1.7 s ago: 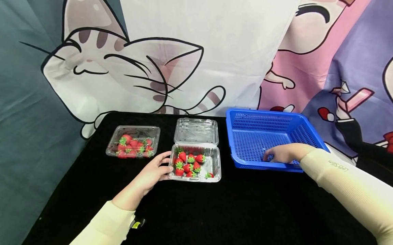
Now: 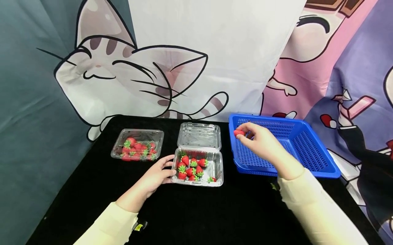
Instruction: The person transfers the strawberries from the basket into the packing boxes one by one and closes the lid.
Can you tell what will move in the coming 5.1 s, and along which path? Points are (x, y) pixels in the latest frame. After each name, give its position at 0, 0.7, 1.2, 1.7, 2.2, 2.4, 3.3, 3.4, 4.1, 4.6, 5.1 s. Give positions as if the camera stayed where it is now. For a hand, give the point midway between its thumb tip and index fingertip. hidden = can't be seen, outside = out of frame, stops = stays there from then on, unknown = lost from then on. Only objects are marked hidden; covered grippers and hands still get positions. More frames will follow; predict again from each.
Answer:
red strawberry: (239, 133) (204, 165) (209, 169) (210, 171) stops
clear clamshell box of strawberries: (198, 167) (198, 167) (198, 167) (196, 166) (193, 170) (193, 170) (193, 170) (193, 170) (193, 170) (195, 174) (195, 174)
left hand: (174, 164) (174, 164) (174, 164) (173, 164) (169, 166) (169, 161) (170, 152) stops
right hand: (236, 136) (203, 167) (209, 169) (207, 163) (210, 154) (212, 153) (210, 152) (210, 151) (208, 151) (212, 155) (211, 154)

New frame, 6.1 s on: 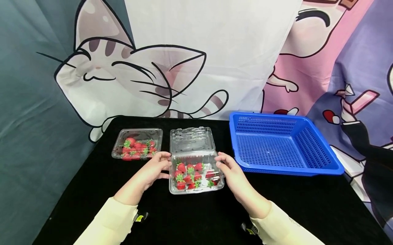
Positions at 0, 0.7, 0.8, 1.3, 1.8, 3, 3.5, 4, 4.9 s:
left hand: (170, 160) (173, 161) (173, 161) (174, 168) (175, 169) (175, 172) (175, 171) (176, 166) (176, 173)
right hand: (216, 163) (221, 168) (222, 168) (223, 173) (222, 176) (222, 179) (225, 177) stops

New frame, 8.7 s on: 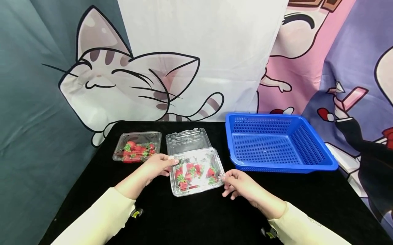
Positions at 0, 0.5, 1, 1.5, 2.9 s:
clear clamshell box of strawberries: (196, 172) (200, 168) (200, 163) (196, 156) hidden
left hand: (175, 163) (174, 159) (173, 154) (168, 148) unknown
right hand: (223, 180) (223, 179) (225, 175) (221, 170) unknown

